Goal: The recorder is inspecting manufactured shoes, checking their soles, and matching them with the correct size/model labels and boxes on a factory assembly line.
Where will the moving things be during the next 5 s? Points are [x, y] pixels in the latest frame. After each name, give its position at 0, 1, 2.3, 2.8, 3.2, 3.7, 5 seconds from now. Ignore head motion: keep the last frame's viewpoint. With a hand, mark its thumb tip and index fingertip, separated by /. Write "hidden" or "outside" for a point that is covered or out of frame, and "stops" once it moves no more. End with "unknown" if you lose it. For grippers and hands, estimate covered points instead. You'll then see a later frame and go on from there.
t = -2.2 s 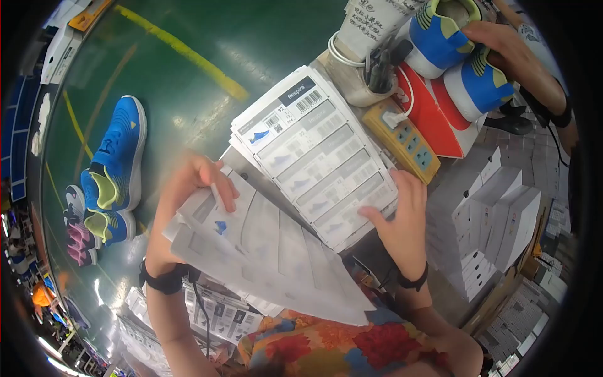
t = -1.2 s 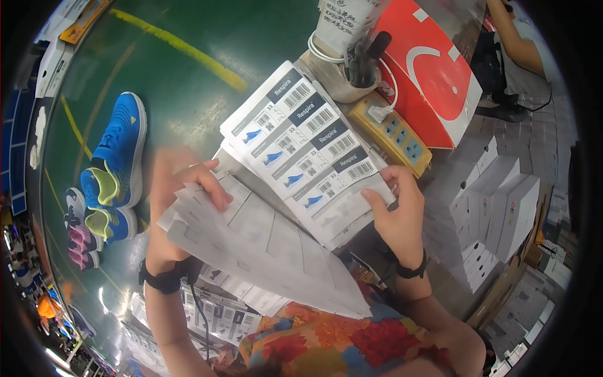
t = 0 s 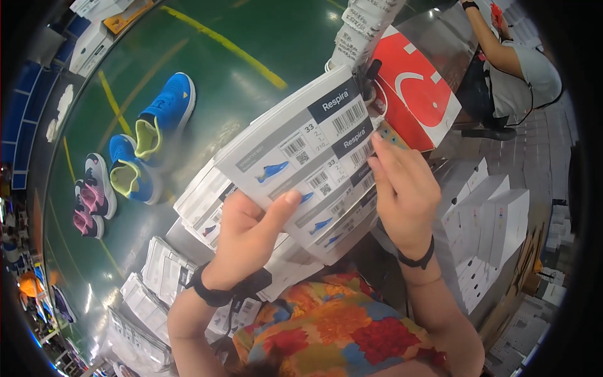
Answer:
label sheets with blue shoe pictures: [306, 165] [302, 170] [296, 189] stops
barcode label with blue shoe picture: [325, 172] [320, 174] [190, 79] [176, 120] [199, 106] [214, 74] [214, 74]
blue sneaker with lime lining: [165, 118] [165, 118] [205, 112] [250, 67] stops
navy and pink sneaker: [87, 211] [87, 211] [87, 211] [98, 204] [107, 240] [172, 301] [161, 316]
navy and pink sneaker: [100, 187] [100, 187] [100, 187] [113, 182] [115, 234] [172, 299] [174, 313]
left hand: [293, 197]/[299, 174] [305, 189]/[275, 148] [132, 220]/[100, 209] [140, 202]/[124, 199] [117, 249]/[120, 246] [242, 335]/[226, 326] [166, 301]/[169, 300]
right hand: [371, 162]/[376, 136] [351, 177]/[357, 168] [196, 114]/[188, 66] [174, 111]/[181, 97] [184, 106]/[204, 60] [227, 325]/[198, 297] [177, 283]/[185, 281]

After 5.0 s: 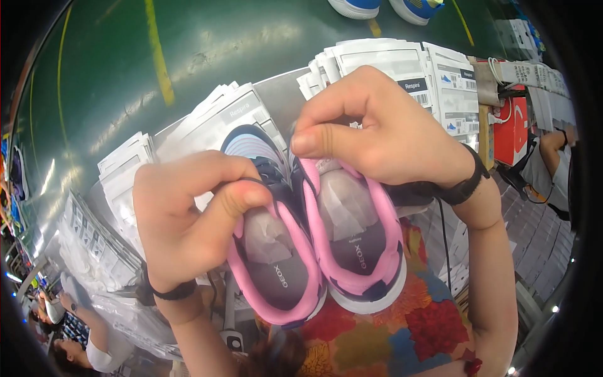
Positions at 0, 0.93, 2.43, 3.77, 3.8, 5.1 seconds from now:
navy and pink sneaker: [269, 231] [270, 226] [255, 194] [255, 194] [255, 194] [242, 194]
navy and pink sneaker: [349, 221] [369, 246] [331, 155] [345, 160] [342, 159] [323, 149]
left hand: [270, 186]/[249, 185] [276, 225]/[265, 221] unknown
right hand: [301, 149]/[308, 151] [330, 208]/[330, 206] [320, 191]/[304, 154] [338, 183]/[336, 135] [342, 182]/[341, 133] [383, 194]/[364, 137]

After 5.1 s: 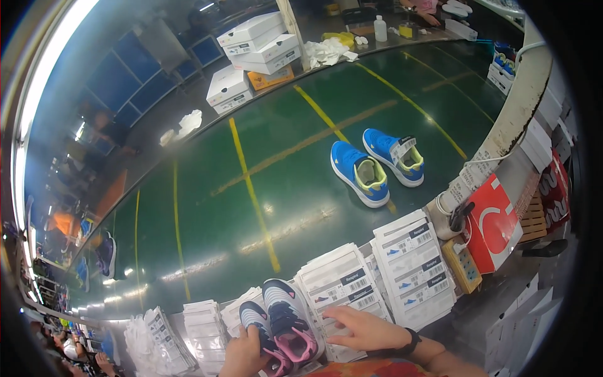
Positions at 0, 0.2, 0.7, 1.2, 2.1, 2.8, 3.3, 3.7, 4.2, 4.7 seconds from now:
navy and pink sneaker: [261, 337] [261, 336] [261, 337] [267, 333] [254, 322] [254, 322] hidden hidden hidden hidden
navy and pink sneaker: [288, 320] [290, 321] [291, 319] [294, 316] [276, 304] stops
white Geox shoebox: [267, 54] [267, 54] [267, 54] [267, 54] [267, 54] [267, 54] [270, 62] [272, 59] [267, 63] [261, 121]
white Geox shoebox: [252, 33] [252, 33] [252, 33] [252, 33] [252, 33] [252, 33] [247, 43] [241, 40] [233, 32] [250, 44]
left hand: [274, 354]/[254, 337] [268, 356]/[251, 335] [268, 351]/[253, 328] [271, 343]/[253, 320] [341, 319]/[355, 259] [237, 70]/[216, 61] [235, 26]/[229, 33] [225, 29]/[225, 38] [215, 25]/[220, 33] [243, 39]/[241, 51]
right hand: [329, 343]/[325, 313] [333, 340]/[326, 314] [371, 347]/[360, 323] unknown

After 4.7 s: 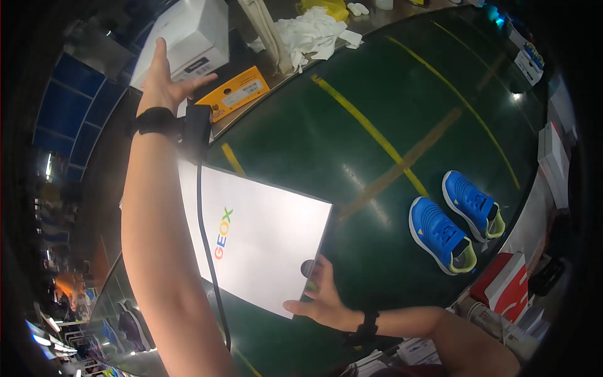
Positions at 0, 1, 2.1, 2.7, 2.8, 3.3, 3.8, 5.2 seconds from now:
navy and pink sneaker: outside outside outside outside outside outside outside [244, 361]
white Geox shoebox: [254, 236] [118, 139] hidden hidden hidden hidden hidden hidden
white Geox shoebox: [187, 42] [161, 72] hidden hidden hidden hidden hidden hidden
left hand: [169, 37]/[175, 54] [183, 370]/[157, 357] outside outside outside outside outside [227, 372]/[219, 358]
right hand: [285, 305]/[314, 255] [143, 257]/[178, 220] outside outside outside outside outside [246, 357]/[234, 344]

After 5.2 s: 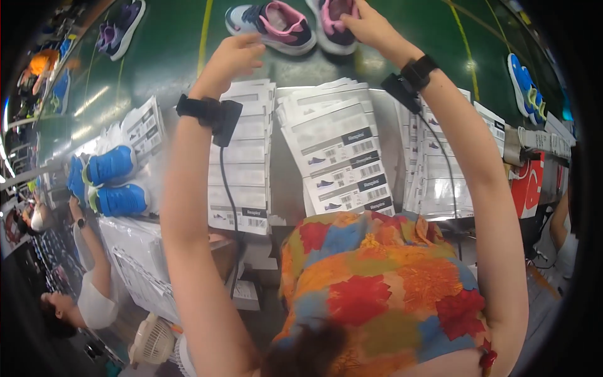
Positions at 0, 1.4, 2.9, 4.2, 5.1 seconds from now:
label sheets with purple shoe pictures: [240, 156] [222, 159] [280, 135] [242, 150] [245, 164]
left hand: [265, 49]/[259, 36] [186, 200]/[179, 192] [270, 171]/[249, 137] [220, 188]/[186, 157] [241, 224]/[239, 212]
right hand: [347, 18]/outside [283, 154]/[282, 134] [319, 155]/[307, 121] [263, 129]/[252, 118] [273, 120]/[276, 100]

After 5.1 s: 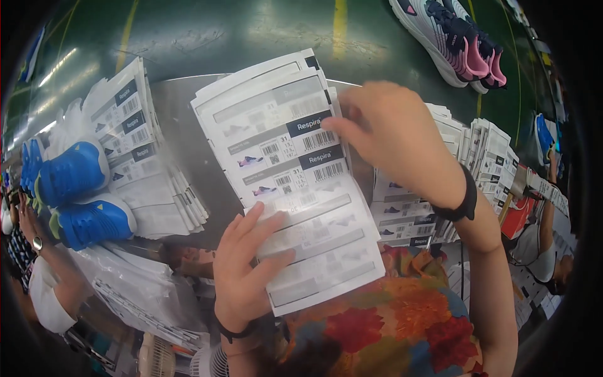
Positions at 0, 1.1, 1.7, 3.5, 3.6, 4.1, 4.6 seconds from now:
label sheets with purple shoe pictures: [287, 184] [282, 155] [272, 146] [332, 176] stops
barcode label with purple shoe picture: [283, 146] [290, 246] [528, 133] [557, 139] [557, 139] hidden hidden
blue sneaker with lime lining: [92, 224] [92, 224] [92, 224] [393, 201] [387, 200] [388, 225] [391, 240]
blue sneaker with lime lining: [72, 175] [72, 175] [72, 175] [386, 148] [386, 151] [392, 178] [372, 207]
left hand: [288, 270]/[286, 255] [300, 251]/[293, 222] [329, 185]/[258, 132] [393, 227]/[418, 236] [386, 237]/[418, 245] [421, 231]/[441, 222] [459, 204]/[442, 198]
right hand: [339, 128]/[346, 99] [333, 238]/[328, 223] [541, 132]/[544, 119] [428, 270]/[472, 213] [429, 264]/[467, 212] [470, 219]/[483, 209] [476, 205]/[468, 194]

